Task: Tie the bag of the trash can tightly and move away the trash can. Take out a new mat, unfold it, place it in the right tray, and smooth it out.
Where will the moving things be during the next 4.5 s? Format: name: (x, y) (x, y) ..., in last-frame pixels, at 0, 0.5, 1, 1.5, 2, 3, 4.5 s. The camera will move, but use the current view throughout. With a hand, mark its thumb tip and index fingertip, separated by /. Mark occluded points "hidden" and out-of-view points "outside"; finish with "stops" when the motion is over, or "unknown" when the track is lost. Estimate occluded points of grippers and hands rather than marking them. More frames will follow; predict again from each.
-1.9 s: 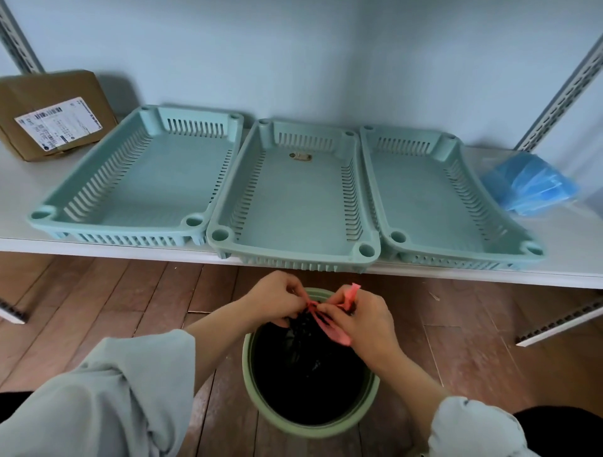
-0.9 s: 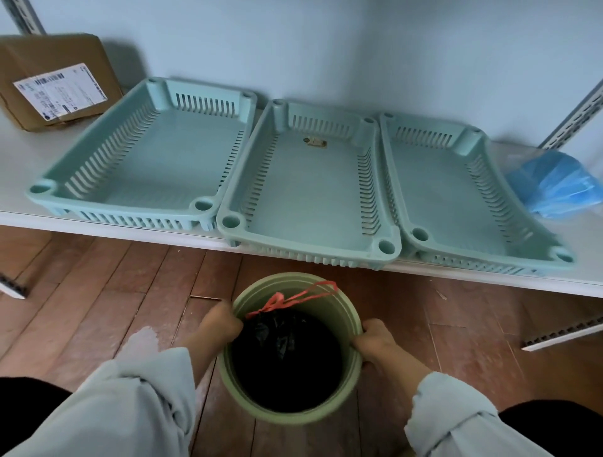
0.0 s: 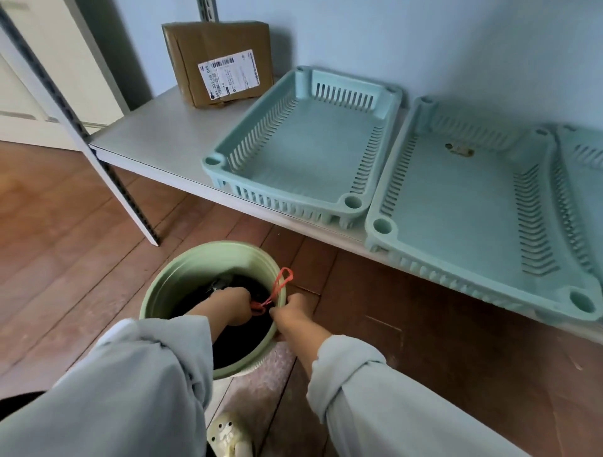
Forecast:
green trash can: (212, 307) (266, 335) hidden hidden hidden hidden hidden
black trash bag with red drawstring: (236, 332) (282, 319) hidden hidden hidden hidden hidden
teal plastic tray: (586, 203) (586, 203) (586, 203) outside outside stops
teal plastic tray with sticker: (471, 207) (471, 207) (471, 207) (457, 193) (489, 152) stops
left hand: (244, 310)/(243, 310) (319, 293)/(308, 297) (508, 242)/(507, 225) (534, 293)/(536, 281) outside outside outside
right hand: (269, 312)/(276, 305) (367, 294)/(363, 297) outside/(590, 245) outside/(602, 289) outside outside outside

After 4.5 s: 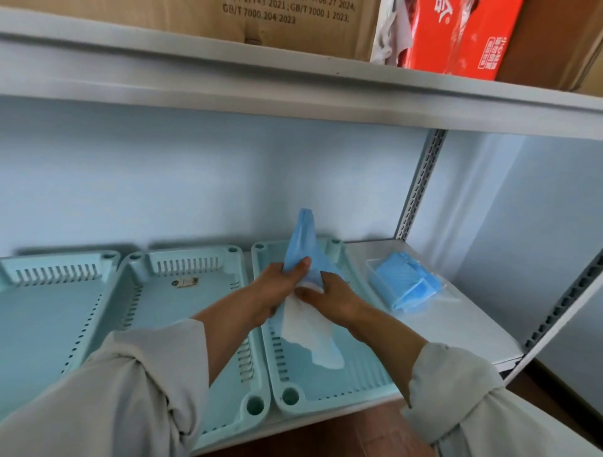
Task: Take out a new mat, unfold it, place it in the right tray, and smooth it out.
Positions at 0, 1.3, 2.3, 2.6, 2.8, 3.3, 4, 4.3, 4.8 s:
white and blue mat: (306, 292) (301, 284) (293, 289) (261, 321) (269, 358) (262, 390) (292, 314) (332, 318) (328, 323)
left hand: (310, 260)/(310, 274) (255, 268)/(255, 265) (303, 317)/(310, 304) (234, 343)/(256, 346) (191, 370)/(226, 343) (216, 411)/(170, 398) (222, 297)/(225, 269) (281, 317)/(266, 283) (275, 331)/(282, 314)
right hand: (295, 286)/(297, 280) (353, 263)/(350, 264) (337, 293)/(331, 279) (370, 274)/(356, 299) (337, 355)/(340, 337) (308, 368)/(323, 334) (351, 280)/(355, 282) (383, 308)/(388, 305) (372, 318)/(375, 311)

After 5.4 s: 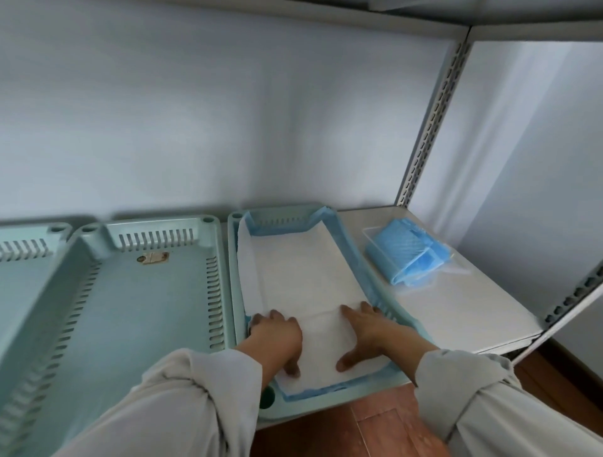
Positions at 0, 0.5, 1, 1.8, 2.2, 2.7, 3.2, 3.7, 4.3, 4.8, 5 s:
white and blue mat: (309, 302) (308, 301) (308, 299) (301, 297) (299, 298) (302, 285) (299, 279) (293, 283) (296, 289) (302, 305) (302, 304)
left hand: (293, 367)/(287, 315) (272, 352)/(267, 318) (263, 358)/(262, 320) (275, 329)/(260, 281) (259, 297)/(259, 277) (250, 277)/(250, 268) (256, 266)/(261, 255) (273, 259)/(269, 243) (277, 272)/(274, 248) (296, 342)/(289, 288) (291, 366)/(285, 301)
right hand: (340, 368)/(342, 304) (344, 373)/(340, 301) (288, 379)/(303, 310) (310, 310)/(330, 278) (287, 304)/(300, 275) (273, 283)/(283, 259) (266, 266)/(273, 247) (282, 249)/(280, 234) (280, 272)/(287, 249) (298, 340)/(300, 290) (317, 331)/(330, 289)

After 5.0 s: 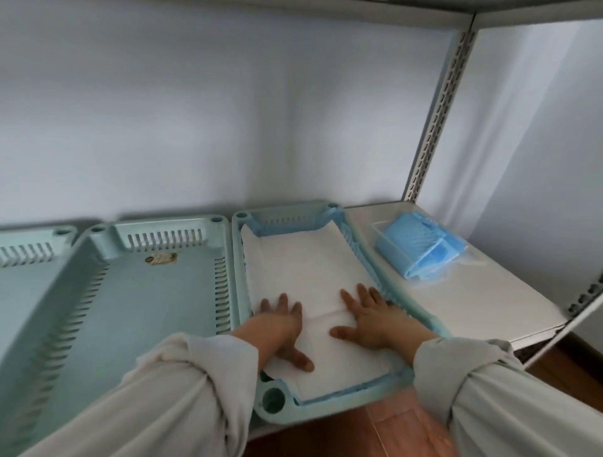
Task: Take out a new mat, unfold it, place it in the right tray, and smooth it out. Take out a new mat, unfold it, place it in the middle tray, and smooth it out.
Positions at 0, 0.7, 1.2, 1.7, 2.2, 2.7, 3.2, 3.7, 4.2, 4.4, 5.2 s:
teal plastic tray: (316, 297) (316, 297) (329, 278) (326, 281) (333, 283) stops
teal plastic tray with sticker: (141, 311) (141, 311) (144, 325) (152, 326) (168, 344) stops
white and blue mat: (314, 302) (328, 287) stops
white and blue mat: hidden hidden hidden hidden (422, 230) (414, 235) (366, 201) (231, 253) (135, 284) (132, 271) (109, 237)
left hand: (306, 366)/(296, 298) (291, 348)/(289, 312) (260, 414)/(243, 366) (269, 406)/(269, 363) (346, 272)/(343, 246) (340, 290)/(339, 273) (376, 207)/(336, 196) (179, 164)/(199, 223) (124, 283)/(129, 287) (122, 260)/(130, 277) (88, 252)/(102, 261)
right hand: (331, 329)/(343, 286) (327, 431)/(311, 360) (340, 392)/(337, 367) (338, 403)/(335, 362) (403, 243)/(403, 234) (426, 242)/(426, 236) (399, 192)/(391, 186) (269, 234)/(262, 231) (154, 273)/(157, 245) (116, 272)/(137, 227) (85, 278)/(145, 278)

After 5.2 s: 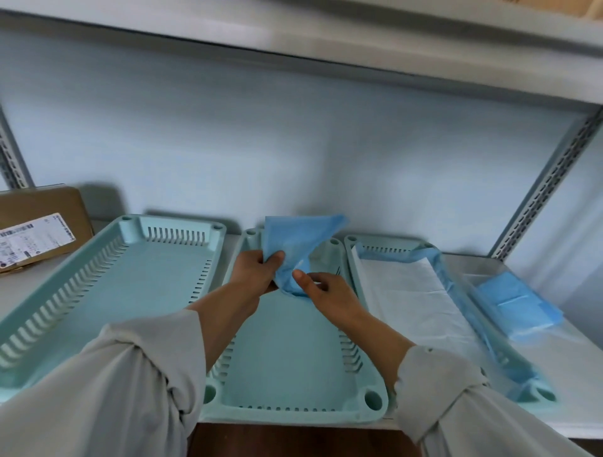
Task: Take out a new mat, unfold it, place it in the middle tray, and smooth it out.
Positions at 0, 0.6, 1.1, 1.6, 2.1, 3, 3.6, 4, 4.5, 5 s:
white and blue mat: (297, 247) (300, 260) (304, 271) (303, 283) (306, 246) (293, 312) (314, 302) (303, 319) (291, 330) (291, 328)
left hand: (280, 254)/(281, 260) (303, 255)/(292, 250) (303, 267)/(306, 270) (271, 262)/(284, 274) (247, 286)/(248, 286) (309, 354)/(305, 312) (276, 327)/(281, 273) (253, 370)/(257, 346) (257, 384)/(275, 334) (264, 389)/(280, 325)
right hand: (288, 272)/(299, 279) (300, 264)/(293, 260) (314, 280)/(307, 286) (313, 272)/(327, 288) (360, 278)/(358, 275) (328, 317)/(334, 288) (330, 323)/(334, 306) (305, 390)/(308, 383) (294, 386)/(303, 339) (327, 334)/(327, 327)

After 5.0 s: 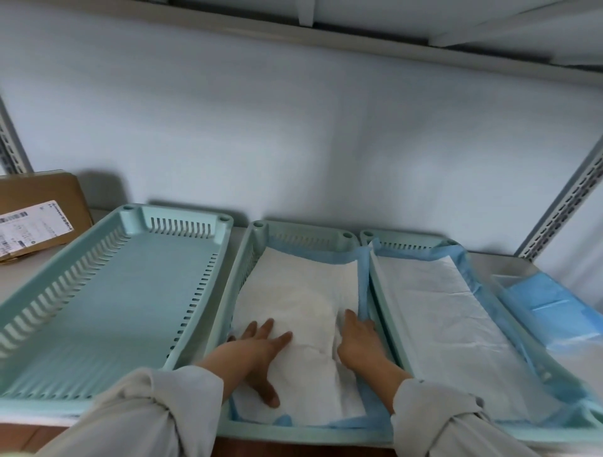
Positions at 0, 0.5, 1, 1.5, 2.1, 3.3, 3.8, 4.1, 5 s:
white and blue mat: (303, 332) (301, 326) (305, 330) (304, 315) (307, 321) (297, 334) (294, 321) (295, 313) (294, 323)
left hand: (274, 400)/(291, 327) (290, 396)/(292, 326) (274, 397)/(294, 335) (269, 366)/(294, 308) (268, 364)/(284, 302) (246, 428)/(249, 414) (261, 367)/(275, 305) (262, 357)/(279, 299) (283, 383)/(276, 343)
right hand: (343, 338)/(342, 330) (350, 316)/(345, 307) (364, 307)/(364, 305) (340, 281)/(342, 285) (347, 275)/(345, 250) (356, 405)/(356, 383) (308, 314)/(330, 287) (309, 296)/(327, 274) (272, 409)/(289, 376)

